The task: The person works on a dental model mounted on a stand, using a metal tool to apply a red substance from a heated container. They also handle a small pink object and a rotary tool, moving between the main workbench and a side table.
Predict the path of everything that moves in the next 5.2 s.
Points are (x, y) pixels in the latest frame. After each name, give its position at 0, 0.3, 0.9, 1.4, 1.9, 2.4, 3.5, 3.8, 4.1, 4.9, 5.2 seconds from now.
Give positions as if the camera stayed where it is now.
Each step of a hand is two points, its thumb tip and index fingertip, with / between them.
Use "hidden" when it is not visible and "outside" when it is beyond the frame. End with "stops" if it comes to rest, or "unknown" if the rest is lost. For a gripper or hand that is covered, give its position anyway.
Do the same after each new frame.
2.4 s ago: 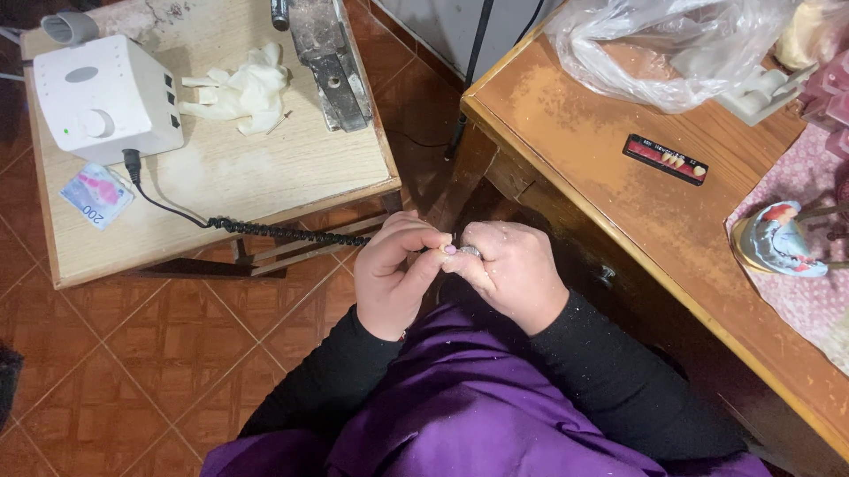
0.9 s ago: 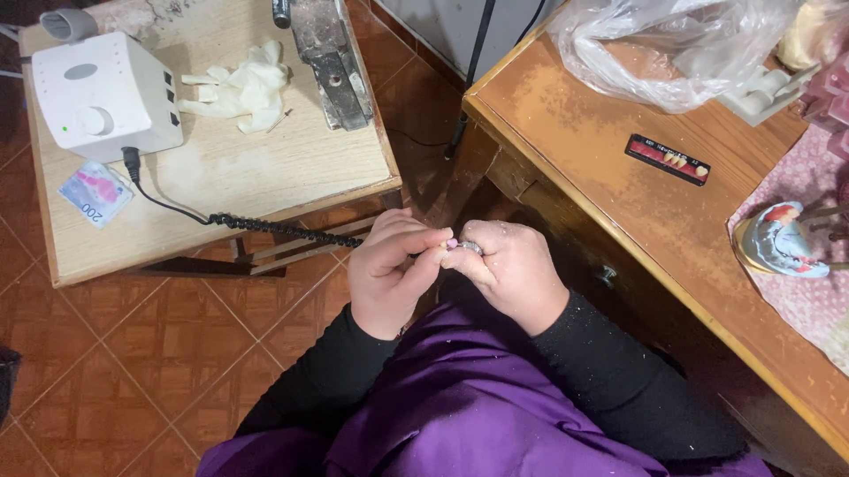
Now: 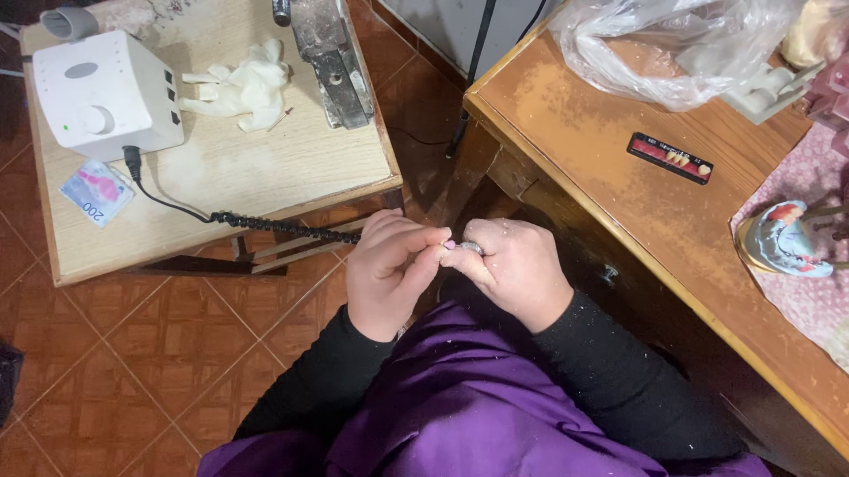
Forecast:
rotary handpiece with pink bit: (474, 248) (475, 250) (474, 250) (474, 252) (474, 249) (471, 250) (477, 252) (475, 254) (476, 255) (496, 275) (493, 275)
left hand: (440, 248)/(442, 235) (445, 252)/(448, 238) (448, 249)/(448, 237) (442, 249)/(443, 235) (443, 251)/(446, 237) (440, 249)/(440, 239) (446, 253)/(446, 242) (446, 254)/(447, 243) (450, 258)/(449, 247) (353, 193)/(354, 197) (221, 135)/(221, 122)
right hand: (439, 255)/(477, 255) (443, 255)/(468, 258) (445, 253)/(466, 261) (444, 254)/(471, 259) (442, 256)/(471, 257) (440, 257)/(472, 259) (441, 260)/(473, 257) (442, 260)/(472, 260) (441, 265)/(468, 260) (478, 226)/(482, 259) (470, 228)/(478, 254)

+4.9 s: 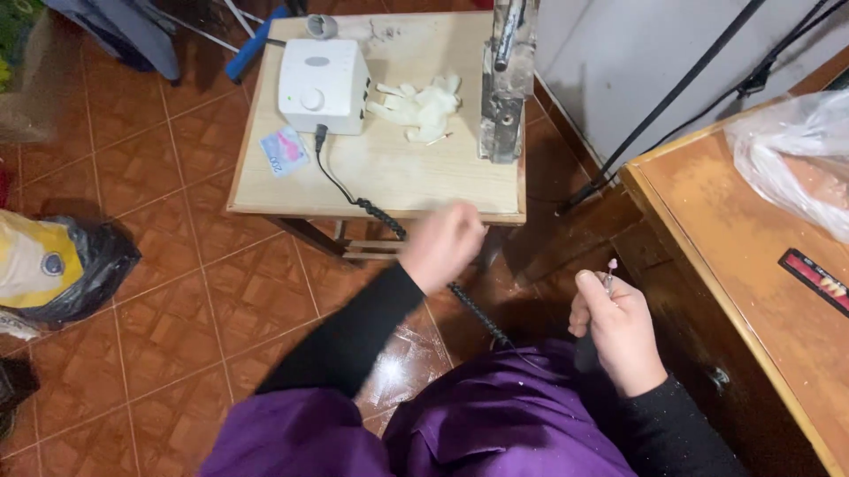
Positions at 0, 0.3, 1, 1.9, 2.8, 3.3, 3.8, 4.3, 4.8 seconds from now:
rotary handpiece with pink bit: (594, 325) (588, 323) (581, 325) (441, 187) (413, 148) stops
left hand: (473, 217)/(470, 220) (368, 142)/(370, 131) (400, 182)/(403, 176) (450, 224)/(443, 223) (442, 215)/(435, 217) (748, 320)/(738, 305) (825, 335)/(836, 318) (726, 288)/(744, 265) (753, 320)/(778, 302)
right hand: (582, 275)/(578, 306) (571, 275)/(573, 301) (575, 271)/(574, 295) (544, 262)/(549, 227) (546, 328)/(534, 289) outside outside outside outside

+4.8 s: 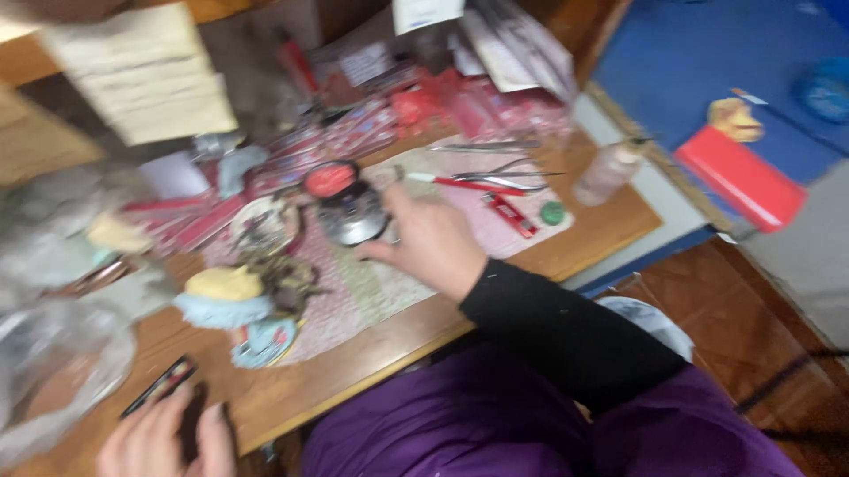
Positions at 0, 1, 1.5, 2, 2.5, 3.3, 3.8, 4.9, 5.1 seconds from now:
metal wax spatula: (397, 212) (403, 220) (389, 223) (385, 225) (380, 224) (372, 225) (371, 225) (363, 228) (363, 228)
blue and yellow dental model on articulator: (245, 311) (249, 312) (248, 301) (268, 294) (259, 290) (259, 291) (258, 293) stops
left hand: (213, 400)/(186, 392) (221, 329)/(203, 265) (227, 306)/(206, 259) (247, 297)/(225, 249) (224, 290)/(201, 244) (223, 291)/(207, 242) (222, 292)/(205, 243) (231, 294)/(217, 245) (232, 296)/(218, 246)
right hand: (360, 258)/(389, 207) (398, 206)/(384, 204) (396, 207)/(380, 207) (398, 211)/(383, 211) (394, 210)/(377, 209) (391, 211)/(371, 209) (390, 211)/(370, 209) (386, 211)/(364, 214) (384, 213)/(362, 215)

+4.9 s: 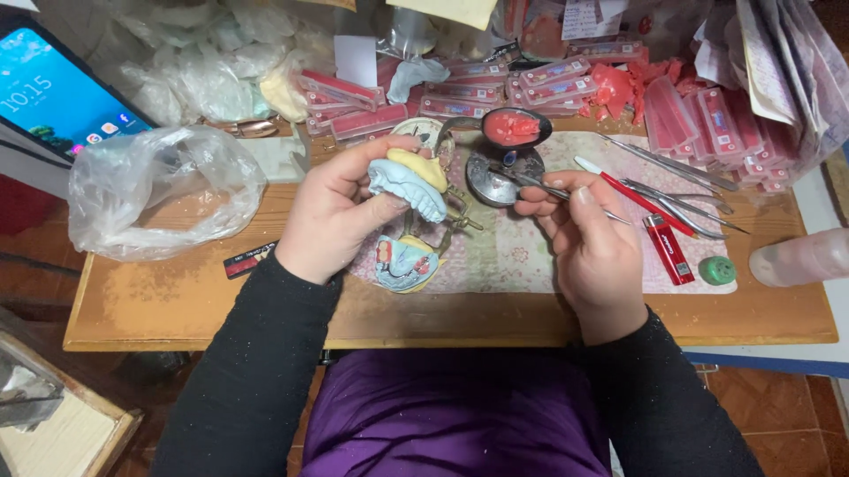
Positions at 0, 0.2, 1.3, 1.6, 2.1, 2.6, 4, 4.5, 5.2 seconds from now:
metal wax spatula: (560, 193) (557, 194) (580, 190) stops
left hand: (406, 201)/(413, 147) (407, 203)/(414, 148) (412, 207)/(424, 153) (410, 207)/(420, 150) (413, 209)/(423, 152) (415, 211)/(428, 155) (424, 218)/(437, 162) stops
right hand: (584, 187)/(553, 180) (580, 188)/(549, 180) (602, 183)/(569, 172) stops

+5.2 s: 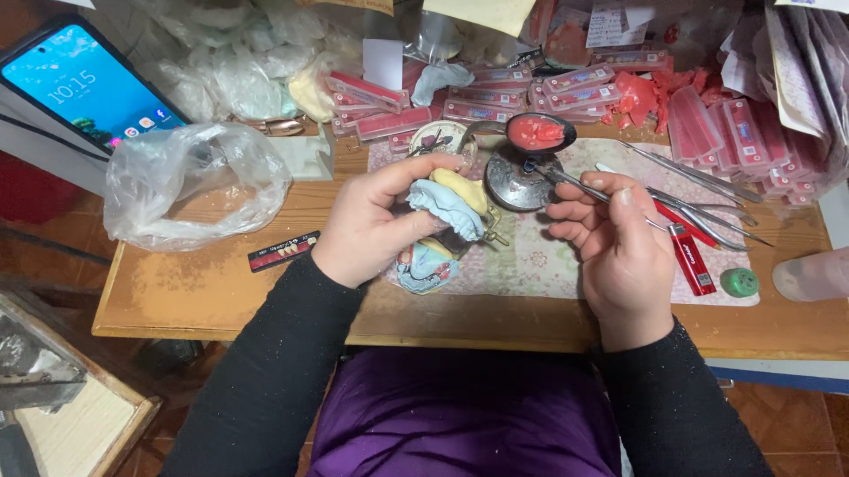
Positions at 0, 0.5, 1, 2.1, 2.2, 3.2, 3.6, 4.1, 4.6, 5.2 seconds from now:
metal wax spatula: (601, 196) (599, 195) (598, 194) (599, 195) (599, 196) (607, 187) (607, 187) (613, 183) (609, 185) (525, 286)
blue and yellow dental model on articulator: (442, 227) (441, 227) (441, 227) (441, 228) (441, 228) (442, 229) (444, 229) (444, 229) (437, 224) (429, 210)
left hand: (447, 219)/(459, 164) (447, 217)/(461, 165) (444, 218)/(458, 166) (445, 218)/(457, 168) (444, 218)/(455, 168) (446, 220)/(458, 168) (444, 219)/(460, 167) (444, 219)/(458, 168) (437, 206)/(442, 153) (426, 190)/(426, 131)
right hand: (626, 190)/(593, 179) (627, 191)/(595, 179) (627, 191)/(593, 177) (625, 190)/(592, 178) (626, 190)/(591, 178) (633, 182)/(600, 168) (634, 182)/(601, 169) (641, 177)/(607, 165) (635, 179)/(601, 169) (555, 287)/(523, 278)

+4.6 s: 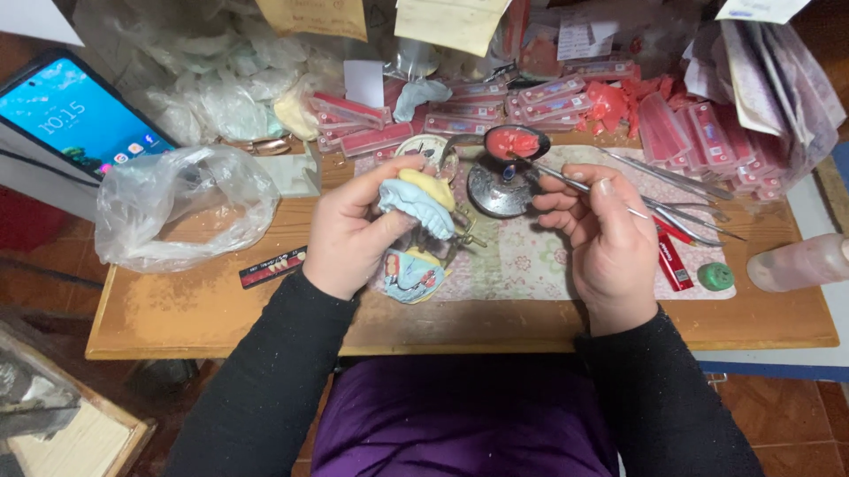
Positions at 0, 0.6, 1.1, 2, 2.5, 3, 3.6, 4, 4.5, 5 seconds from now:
metal wax spatula: (581, 187) (507, 288) (499, 301) (586, 181) (568, 238) (496, 301) (489, 313) (491, 309) (492, 311) (593, 182)
blue and yellow dental model on articulator: (418, 231) (409, 218) (409, 214) (409, 218) (413, 217) (414, 222) stops
left hand: (417, 213)/(420, 162) (406, 199)/(403, 142) (405, 199)/(400, 142) (404, 198)/(398, 143) (408, 201)/(404, 146) (416, 203)/(413, 152) (418, 205)/(415, 154) stops
right hand: (604, 180)/(573, 172) (535, 286)/(505, 280) (510, 314)/(483, 298) (613, 175)/(582, 168) (605, 232)/(570, 228) (509, 310)/(484, 295) (495, 321)/(475, 305) (499, 323)/(479, 308) (503, 319)/(483, 304) (619, 177)/(588, 170)

